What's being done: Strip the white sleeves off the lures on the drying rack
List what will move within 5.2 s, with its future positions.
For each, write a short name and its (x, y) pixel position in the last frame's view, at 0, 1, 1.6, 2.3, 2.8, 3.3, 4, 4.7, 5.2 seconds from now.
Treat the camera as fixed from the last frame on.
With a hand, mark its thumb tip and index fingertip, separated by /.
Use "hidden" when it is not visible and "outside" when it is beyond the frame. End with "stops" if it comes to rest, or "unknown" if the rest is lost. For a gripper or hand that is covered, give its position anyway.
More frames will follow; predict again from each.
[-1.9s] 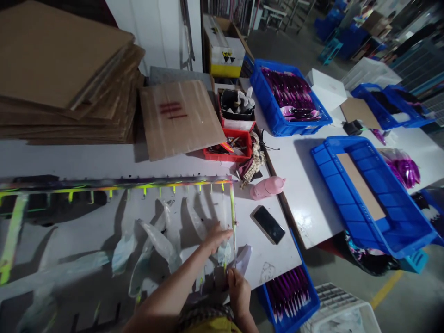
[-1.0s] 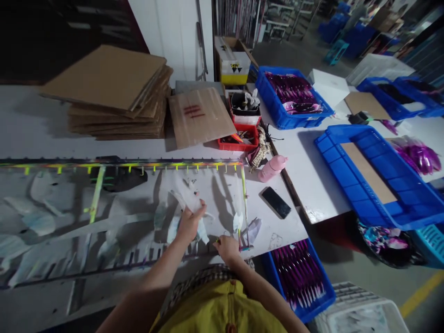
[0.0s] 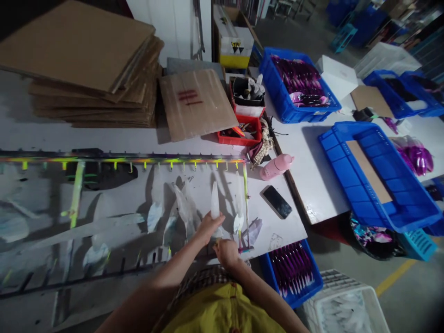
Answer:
white sleeved lure: (185, 208) (185, 212) (189, 211) (163, 233) (168, 231) (187, 219) (194, 204) (197, 209) (197, 209)
white sleeved lure: hidden hidden hidden (158, 202) (158, 202) (158, 202) (158, 202) (142, 210) (79, 246)
left hand: (224, 216)/(220, 216) (189, 231)/(189, 214) (199, 207)/(195, 202) (176, 233)/(171, 228) (181, 234)/(176, 229) (193, 226)/(190, 223) (200, 203)/(198, 206) (157, 211)/(158, 208) (68, 251)/(81, 237)
right hand: (217, 246)/(218, 247) (226, 231)/(221, 237) (220, 264)/(214, 267) (194, 249)/(194, 254) (193, 247)/(195, 250) (194, 248)/(195, 252) (201, 240)/(196, 251) (199, 248)/(195, 254) (168, 260)/(167, 262)

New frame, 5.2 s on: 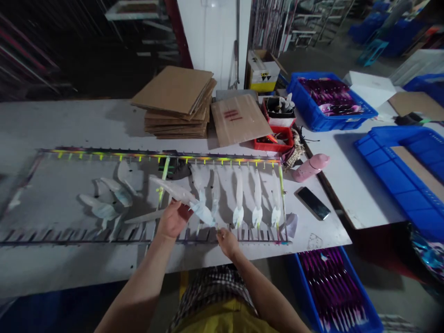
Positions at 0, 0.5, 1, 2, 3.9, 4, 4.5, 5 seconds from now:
white sleeved lure: (185, 197) (202, 190) (203, 208) (207, 205) (221, 195) stops
white sleeved lure: (216, 191) (216, 191) (216, 191) (216, 191) (216, 191) (216, 191) (193, 175) (196, 174)
left hand: (180, 198)/(182, 194) (210, 190)/(208, 186) (210, 208)/(209, 202) (213, 205)/(212, 199) (218, 194)/(217, 188) (209, 199)/(205, 189) (203, 187)/(199, 180) (209, 188)/(207, 178)
right hand: (220, 234)/(218, 236) (219, 231)/(218, 235) (219, 231)/(218, 234) (215, 229)/(217, 232) (225, 221)/(221, 234) (224, 221)/(220, 232) (231, 239)/(227, 245) (212, 241)/(209, 247)

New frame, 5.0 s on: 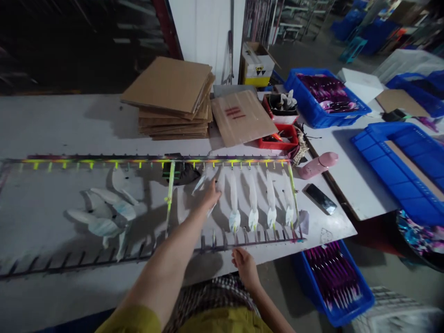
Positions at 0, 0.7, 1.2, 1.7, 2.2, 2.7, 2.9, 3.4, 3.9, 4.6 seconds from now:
white sleeved lure: (218, 188) (194, 217) (191, 216) (211, 199) (212, 197) (212, 203) stops
white sleeved lure: (196, 221) (196, 221) (196, 221) (196, 221) (191, 219) (185, 216) (150, 222) (182, 248) (176, 222) (174, 216)
left hand: (222, 193)/(217, 182) (197, 211)/(197, 208) (202, 216)/(200, 211) (217, 201)/(217, 202) (214, 197)/(213, 196) (194, 219)/(194, 208) (150, 216)/(154, 211) (143, 300)/(169, 255) (172, 219)/(175, 208) (173, 217)/(176, 205)
right hand: (235, 249)/(230, 255) (214, 239)/(214, 242) unknown

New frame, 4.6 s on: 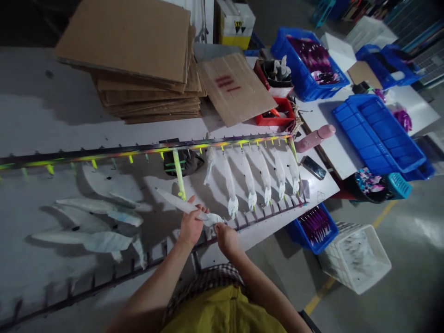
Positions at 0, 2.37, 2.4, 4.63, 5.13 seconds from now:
white sleeved lure: (192, 209) (209, 193) stops
white sleeved lure: (199, 219) (199, 219) (199, 219) (135, 239) (136, 240)
left hand: (201, 210)/(197, 198) (199, 199)/(197, 193) (191, 203)/(190, 195) (142, 236)/(134, 232) (137, 238)/(136, 231)
right hand: (219, 228)/(217, 233) (220, 220)/(216, 224) (219, 220)/(216, 224) (179, 248)/(180, 245) (178, 245)/(179, 245)

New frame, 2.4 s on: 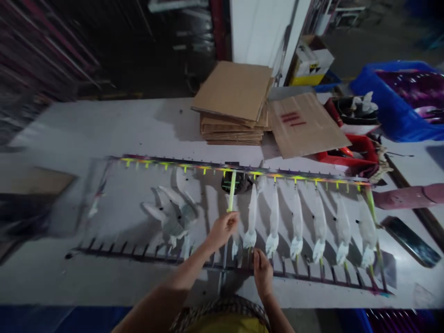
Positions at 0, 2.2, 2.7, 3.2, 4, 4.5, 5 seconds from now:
white sleeved lure: (236, 240) (190, 233) (190, 234) (186, 237) (205, 221) (216, 212) (217, 213)
left hand: (237, 223)/(237, 215) (195, 234)/(191, 228) (193, 235)/(194, 228) (190, 241)/(188, 233) unknown
right hand: (256, 251)/(250, 252) (214, 259)/(215, 256) (214, 255)/(214, 256) (214, 254)/(213, 255) (213, 255)/(213, 256) (218, 253)/(215, 253) (216, 252)/(215, 253)

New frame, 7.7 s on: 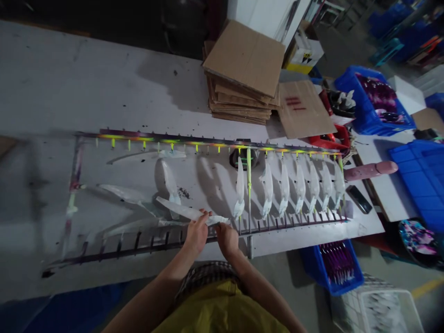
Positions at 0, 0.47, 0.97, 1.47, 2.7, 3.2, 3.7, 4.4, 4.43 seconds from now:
white sleeved lure: (193, 214) (196, 208) (206, 198) (204, 202) (219, 190) stops
white sleeved lure: (171, 185) (171, 185) (171, 185) (171, 185) (171, 185) (167, 195) (164, 214) (173, 215) (173, 215)
left hand: (209, 214)/(205, 213) (212, 211)/(206, 210) (217, 206)/(213, 204) (217, 206)/(212, 205) (211, 185)/(208, 181) (172, 197)/(174, 196) (175, 210)/(174, 208) (182, 215)/(179, 213) (183, 215)/(180, 213)
right hand: (218, 227)/(218, 230) (214, 229)/(216, 230) (215, 226)/(216, 228) (216, 226)/(218, 229) (225, 221)/(221, 228) (213, 229)/(208, 235) (193, 234)/(193, 238) (192, 231)/(195, 234) (192, 232)/(195, 234)

